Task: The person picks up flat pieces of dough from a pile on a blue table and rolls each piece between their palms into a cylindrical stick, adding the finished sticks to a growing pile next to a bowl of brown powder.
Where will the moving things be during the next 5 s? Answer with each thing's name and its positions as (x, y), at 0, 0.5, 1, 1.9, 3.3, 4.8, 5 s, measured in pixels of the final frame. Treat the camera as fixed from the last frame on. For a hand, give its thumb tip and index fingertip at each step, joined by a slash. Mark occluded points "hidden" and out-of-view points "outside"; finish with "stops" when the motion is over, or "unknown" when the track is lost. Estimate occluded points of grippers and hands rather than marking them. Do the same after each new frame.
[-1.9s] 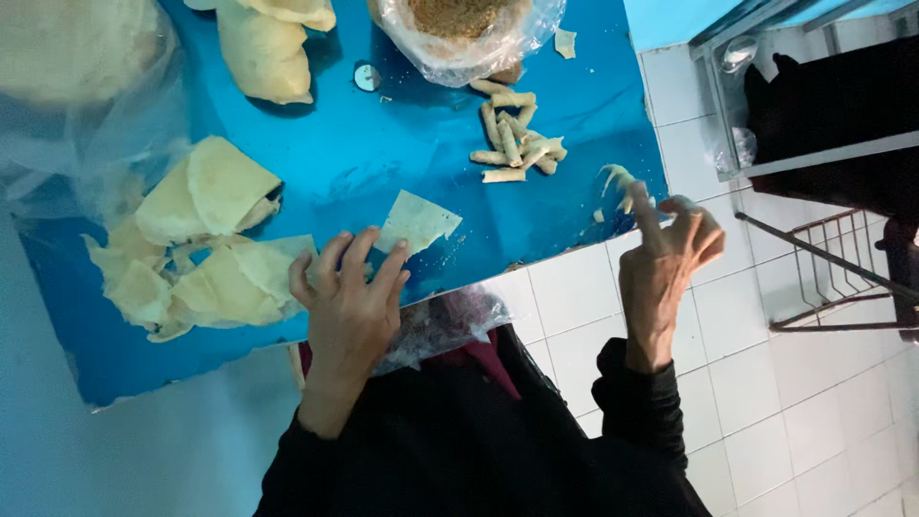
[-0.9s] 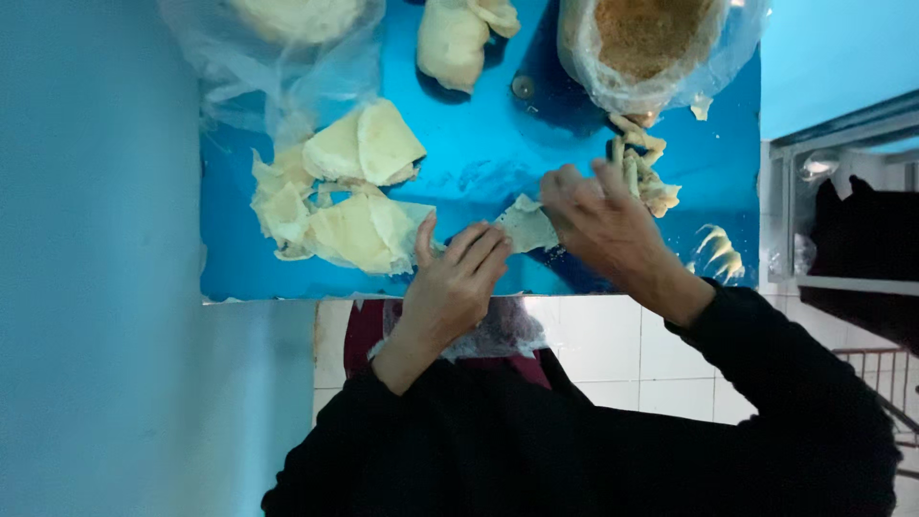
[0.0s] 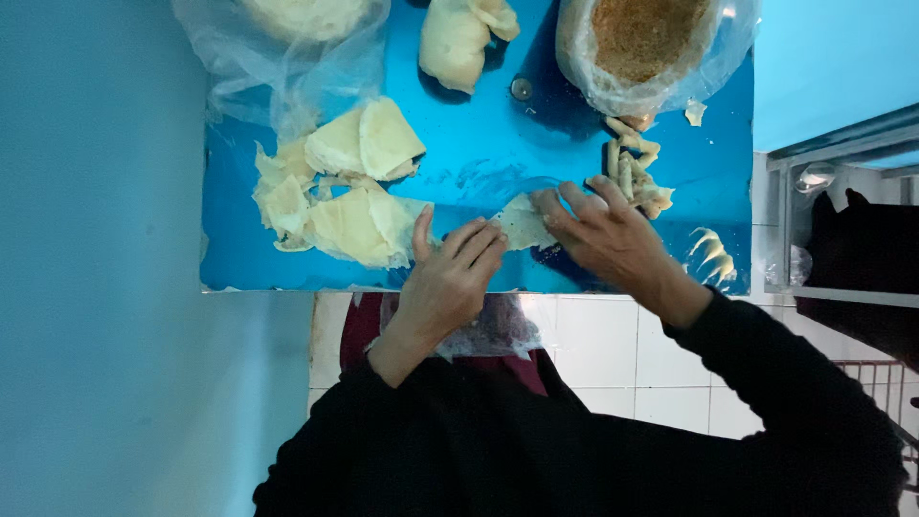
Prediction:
left hand: (497, 261)/(501, 241) (499, 263)/(504, 241) (500, 261)/(503, 240) (486, 248)/(485, 230) (506, 239)/(502, 234) (506, 241)/(512, 233) (507, 228)/(517, 219)
right hand: (562, 217)/(535, 192) (574, 224)/(537, 206) (599, 193)/(589, 190) (616, 37)/outside (567, 241)/(566, 194) (548, 246)/(555, 194) (540, 252)/(541, 194)

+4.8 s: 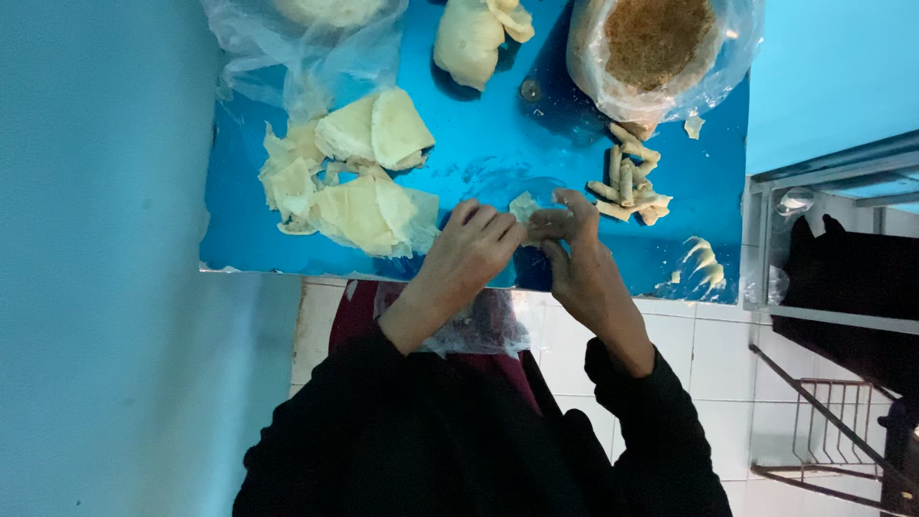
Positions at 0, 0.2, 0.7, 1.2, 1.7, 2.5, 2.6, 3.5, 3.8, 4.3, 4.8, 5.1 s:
thin pale dough wrapper: (526, 218) (529, 217) (521, 214) (529, 224) (525, 219) (520, 222) (521, 223) (523, 212) (520, 218) (525, 205) (674, 153) (674, 153)
thin pale dough wrapper: hidden hidden hidden hidden hidden hidden hidden (408, 220) (408, 220) (424, 214) (441, 208) (511, 215)
left hand: (504, 240)/(512, 232) (507, 227)/(517, 218) (504, 237)/(509, 229) (510, 236)/(514, 237) (506, 236)/(510, 235) (513, 218)/(506, 215) (517, 219)/(516, 217) (500, 212)/(503, 211) (497, 235)/(495, 239) (418, 200)/(413, 172) (437, 199)/(427, 194) (503, 211)/(495, 187)
right hand: (546, 246)/(557, 195) (538, 252)/(543, 194) (538, 229)/(544, 176) (561, 250)/(590, 206) (552, 235)/(563, 195) (531, 232)/(537, 157) (533, 228)/(539, 157) (531, 218)/(540, 175) (538, 231)/(550, 191) (548, 220)/(563, 167) (499, 237)/(541, 176) (530, 221)/(580, 151)

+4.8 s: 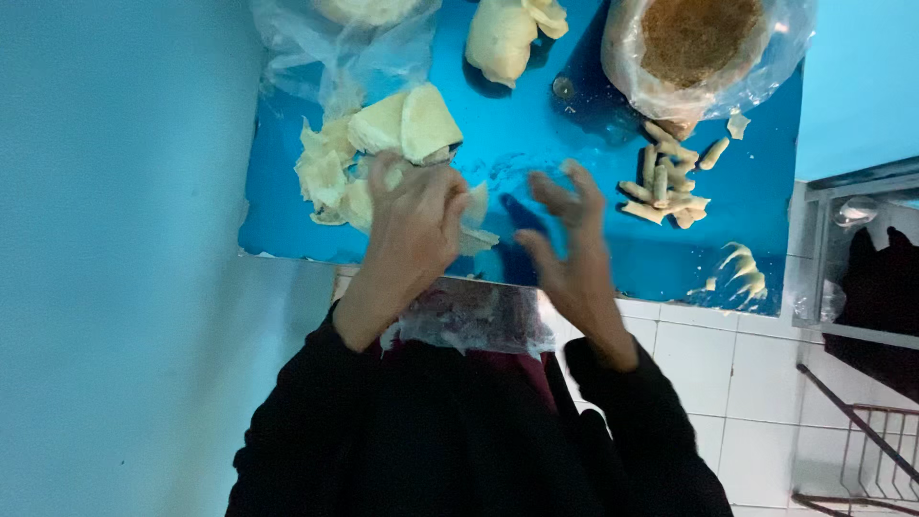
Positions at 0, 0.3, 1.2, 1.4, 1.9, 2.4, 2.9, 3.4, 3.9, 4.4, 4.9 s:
thin pale dough wrapper: (468, 204) (538, 214) (540, 218) (546, 220) (542, 216) (543, 218) (543, 214) (537, 217) (537, 217) (522, 222) (538, 217)
left hand: (463, 195)/(454, 190) (529, 209)/(522, 184) (518, 263)/(527, 228) (520, 263)/(528, 229) (522, 261)/(529, 226) (520, 262)/(530, 226) (520, 263)/(529, 229) (516, 261)/(525, 229) (504, 237)/(491, 218) (503, 229)/(495, 222) (514, 230)/(508, 222)
right hand: (525, 236)/(569, 174) (557, 220)/(612, 150) (595, 201)/(560, 182) (577, 214)/(527, 195) (602, 199)/(555, 177) (583, 199)/(543, 180) (579, 204)/(566, 183) (691, 44)/outside (666, 42)/outside (524, 220)/(535, 186) (575, 228)/(593, 172)

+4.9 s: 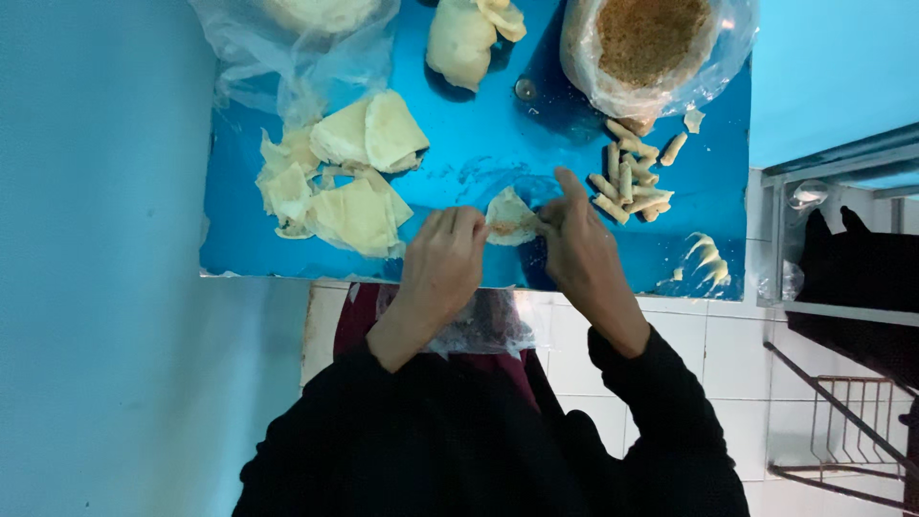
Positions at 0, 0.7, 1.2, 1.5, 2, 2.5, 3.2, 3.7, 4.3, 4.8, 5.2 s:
thin pale dough wrapper: (510, 218) (511, 212) (508, 207) (509, 212) (507, 200) (509, 176) (635, 165) stops
thin pale dough wrapper: hidden hidden hidden (350, 214) (350, 214) (350, 214) (358, 213) (430, 202) (514, 218) stops
left hand: (487, 233)/(480, 225) (490, 245)/(499, 230) (491, 238)/(498, 224) (495, 213)/(496, 207) (485, 232)/(488, 212) (446, 182)/(438, 139) (326, 216)/(327, 191) (337, 213)/(335, 185) (486, 252)/(496, 225) (480, 250)/(477, 236) (476, 239)/(478, 238)
right hand: (546, 227)/(560, 171) (526, 246)/(532, 184) (525, 219)/(524, 171) (526, 215)/(525, 155) (522, 213)/(520, 176) (533, 195)/(531, 135) (386, 222)/(377, 167) (441, 197)/(461, 140) (577, 220)/(591, 170) (716, 284)/(712, 246) (683, 273)/(653, 240)

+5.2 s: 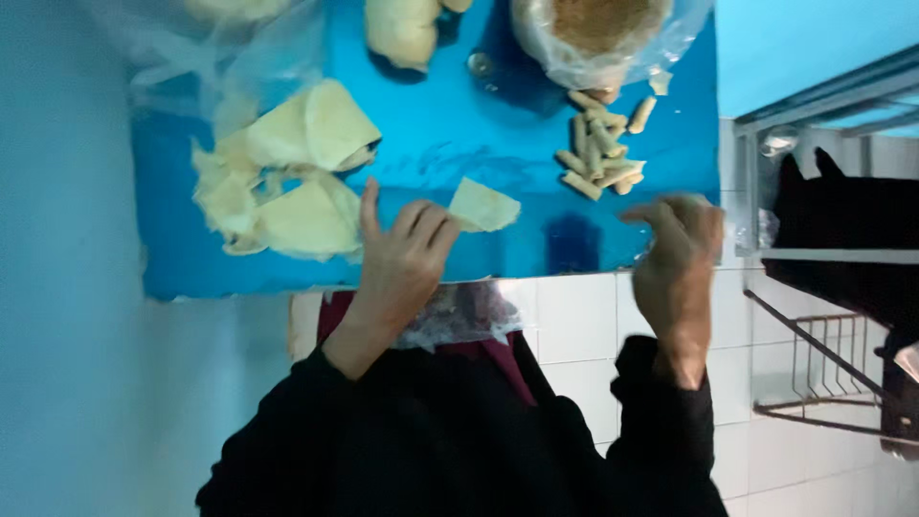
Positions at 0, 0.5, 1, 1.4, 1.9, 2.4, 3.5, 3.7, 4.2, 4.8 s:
left hand: (446, 229)/(447, 227) (456, 255)/(458, 244) (455, 253)/(469, 226) (447, 256)/(466, 227) (446, 252)/(459, 229) (449, 229)/(428, 223) (445, 235)/(454, 215) (466, 241)/(446, 208) (456, 223)/(441, 202) (458, 229)/(463, 219)
right hand: (660, 243)/(626, 213) (502, 203)/(461, 176) (503, 210)/(465, 186) (568, 143)/(550, 149) (567, 8)/outside (505, 184)/(511, 179) (518, 219)/(512, 161) (511, 225)/(507, 161) (485, 233)/(478, 191) (515, 220)/(525, 172)

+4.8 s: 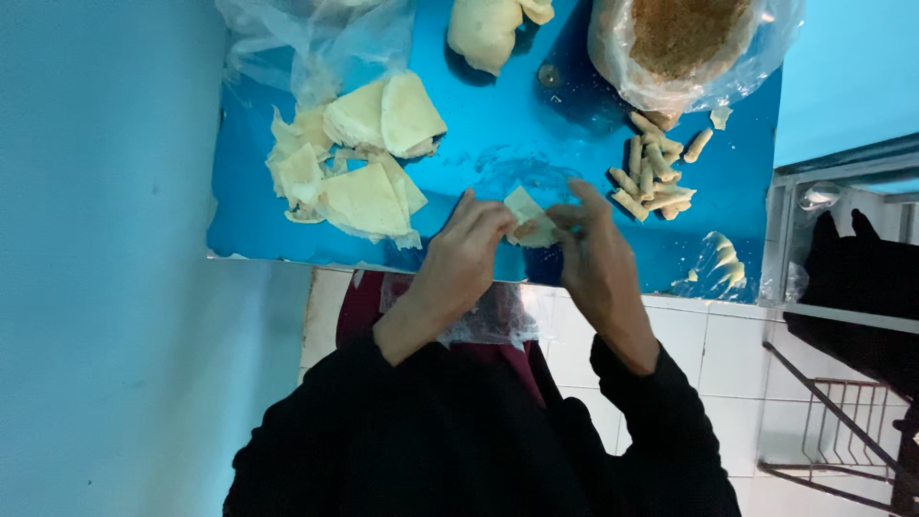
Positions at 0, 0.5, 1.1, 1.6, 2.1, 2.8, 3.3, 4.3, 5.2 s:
thin pale dough wrapper: (528, 220) (528, 219) (525, 216) (530, 218) (524, 217) (519, 210) (519, 213) (520, 203) (525, 178)
left hand: (500, 231)/(507, 222) (497, 250)/(513, 232) (498, 244)/(512, 230) (505, 239)/(507, 235) (501, 236)/(507, 235) (499, 211)/(509, 208) (498, 217)/(505, 216) (492, 237)/(490, 228) (370, 176)/(378, 146)
right hand: (557, 231)/(575, 185) (557, 241)/(575, 187) (557, 237)/(568, 185) (562, 240)/(580, 187) (547, 237)/(560, 193) (523, 222)/(522, 158) (532, 226)/(528, 160) (535, 231)/(538, 186) (536, 187)/(551, 125)

